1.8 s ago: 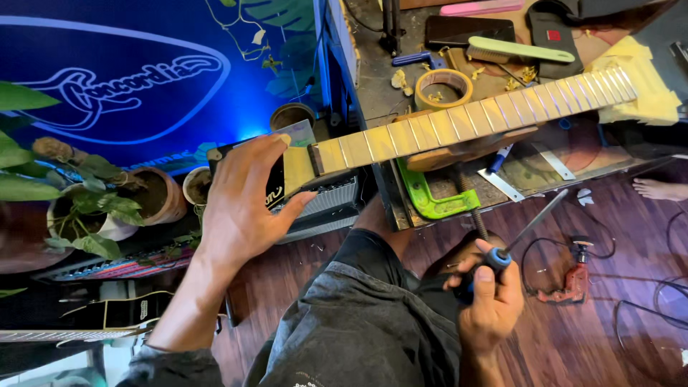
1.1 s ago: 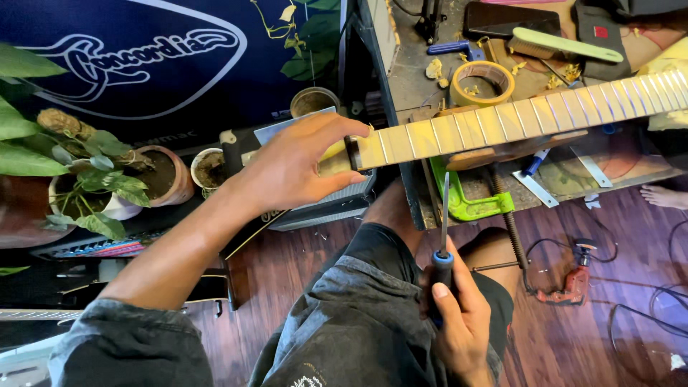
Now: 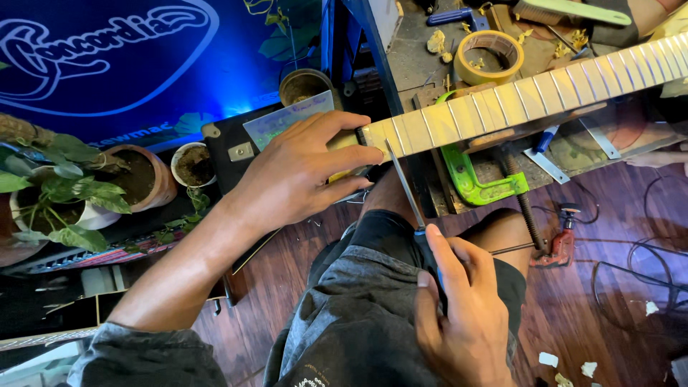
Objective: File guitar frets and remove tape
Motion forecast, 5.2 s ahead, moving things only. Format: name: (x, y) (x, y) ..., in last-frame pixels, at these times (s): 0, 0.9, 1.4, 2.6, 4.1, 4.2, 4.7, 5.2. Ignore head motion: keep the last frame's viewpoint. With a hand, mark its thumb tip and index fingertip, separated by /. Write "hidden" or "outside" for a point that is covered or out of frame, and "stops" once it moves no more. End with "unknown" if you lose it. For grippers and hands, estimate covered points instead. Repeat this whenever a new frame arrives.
fret file with blue-black handle: (419, 224) (450, 237) (427, 238) (417, 196) (422, 215) (417, 200) (401, 164) (411, 210)
left hand: (362, 179)/(379, 160) (357, 178)/(332, 180) (377, 200)/(365, 168) (347, 190)/(390, 156) (349, 191)/(387, 155) (353, 188)/(387, 156) (347, 184)/(384, 155) (347, 180)/(385, 155)
right hand: (428, 280)/(433, 230) (441, 292)/(475, 236) (429, 289)/(451, 237) (412, 258)/(429, 198) (424, 272)/(432, 207) (427, 258)/(425, 206) (399, 239)/(417, 177) (409, 275)/(423, 213)

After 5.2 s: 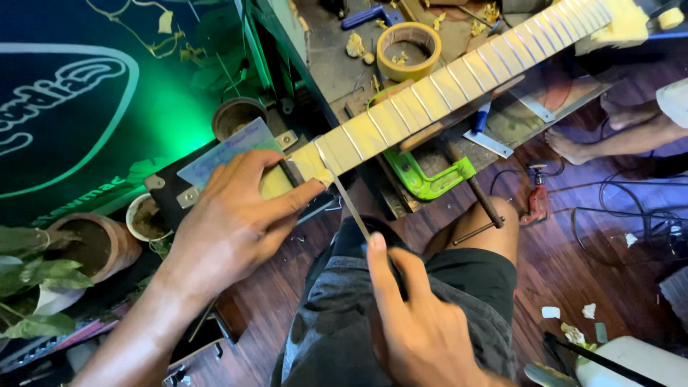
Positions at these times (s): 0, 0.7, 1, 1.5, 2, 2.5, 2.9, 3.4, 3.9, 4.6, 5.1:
fret file with blue-black handle: (363, 230) (346, 198) (353, 205) (344, 189) (362, 221) (407, 208) (379, 241) (384, 253) (391, 224) (356, 194) (387, 248)
left hand: (293, 215)/(323, 182) (291, 211)/(319, 181) (294, 213)/(322, 184) (299, 211)/(322, 178) (302, 209)/(324, 177) (303, 211)/(317, 181) (305, 211)/(327, 186) (301, 209)/(327, 180) (307, 206)/(325, 181) (303, 214)/(333, 177) (305, 218)/(333, 174)
right hand: (377, 296)/(374, 232) (363, 264)/(361, 205) (367, 277)/(366, 212) (357, 259)/(358, 194) (370, 276)/(376, 211) (420, 259)/(426, 206) (395, 298)/(390, 243) (394, 300)/(392, 245) (417, 263)/(410, 211) (381, 242)/(369, 199) (411, 277)/(391, 228)

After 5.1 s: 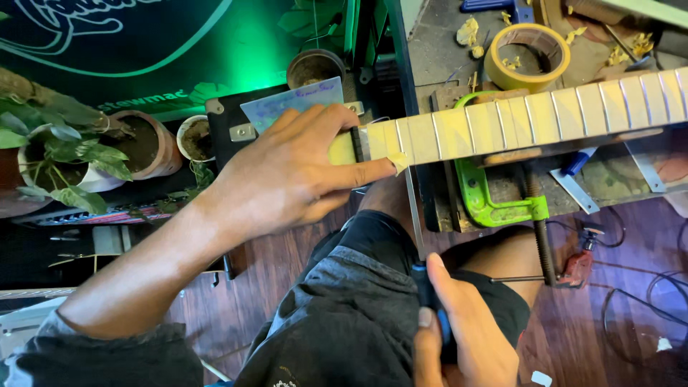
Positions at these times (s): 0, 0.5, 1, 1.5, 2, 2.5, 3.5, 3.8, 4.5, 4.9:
fret file with blue-black handle: (421, 256) (408, 168) (417, 200) (423, 258) (415, 203) (419, 211) (422, 213) (415, 235) (413, 233) (412, 211)
left hand: (345, 192)/(394, 158) (349, 190)/(395, 160) (352, 191)/(391, 156) (346, 196)/(389, 160) (348, 192)/(388, 160) (350, 182)/(378, 157) (344, 188)/(380, 166) (343, 189)/(383, 165) (343, 189)/(382, 167) (339, 194)/(387, 163)
right hand: (435, 296)/(434, 237) (418, 235)/(421, 182) (418, 258)/(424, 198) (446, 306)/(442, 245) (432, 259)/(432, 207) (435, 264)/(434, 211) (430, 270)/(440, 213) (423, 295)/(430, 238) (417, 291)/(428, 235) (405, 272)/(418, 217)

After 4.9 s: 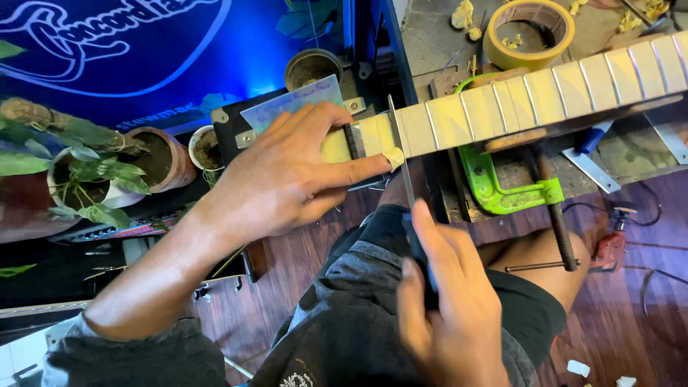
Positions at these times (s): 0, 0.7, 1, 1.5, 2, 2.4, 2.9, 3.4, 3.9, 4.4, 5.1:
fret file with blue-black handle: (412, 203) (406, 171) (405, 165) (404, 167) (412, 193) (411, 212) (404, 180) (407, 168) (416, 231) (421, 240) (413, 203)
right hand: (410, 266)/(418, 209) (412, 249)/(416, 180) (414, 235)/(417, 166) (416, 245)/(415, 174) (422, 256)/(430, 194) (424, 270)/(433, 207) (412, 243)/(419, 184) (417, 229)/(420, 170) (423, 295)/(438, 229) (436, 293)/(442, 228) (427, 262)/(431, 198)

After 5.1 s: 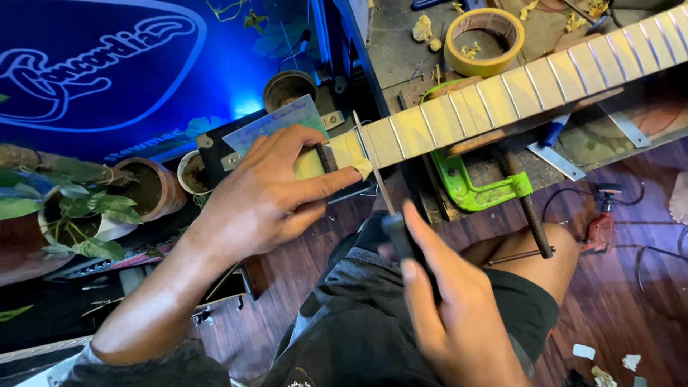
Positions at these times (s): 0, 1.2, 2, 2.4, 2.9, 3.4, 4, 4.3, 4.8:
fret file with blue-black handle: (391, 210) (424, 213) (396, 241) (384, 201) (389, 216) (398, 245) (396, 240) (369, 171) (376, 192)
left hand: (323, 203)/(357, 171) (327, 190)/(343, 159) (322, 201)/(352, 173) (323, 204)/(357, 166) (323, 206)/(358, 167) (319, 205)/(354, 165) (321, 202)/(353, 167) (324, 204)/(356, 165) (325, 198)/(348, 167)
right hand: (409, 265)/(408, 203) (436, 268)/(435, 210) (400, 301)/(404, 249) (388, 273)/(397, 209) (389, 278)/(400, 212) (407, 294)/(408, 227) (402, 307)/(403, 240) (374, 237)/(384, 172) (377, 266)/(378, 200)

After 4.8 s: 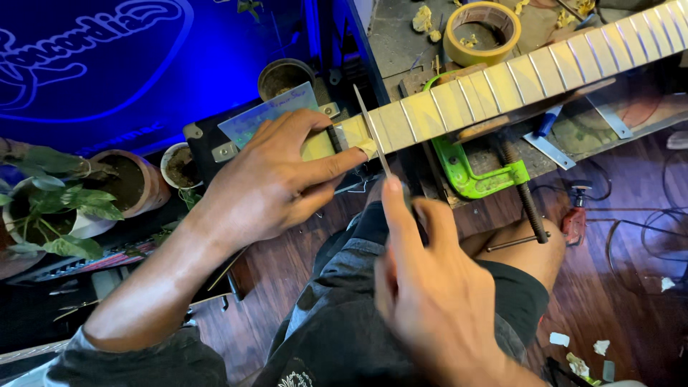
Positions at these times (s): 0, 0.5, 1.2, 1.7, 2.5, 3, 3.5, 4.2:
fret file with blue-black handle: (389, 177) (409, 230) (392, 191) (405, 230) (399, 199) (404, 229) (407, 225) (399, 217)
right hand: (389, 252)/(393, 184) (411, 275)/(402, 222) (395, 264)/(403, 199) (401, 290)/(413, 223) (412, 258)/(407, 203) (407, 293)/(403, 239) (407, 278)/(414, 225) (404, 273)/(412, 214)

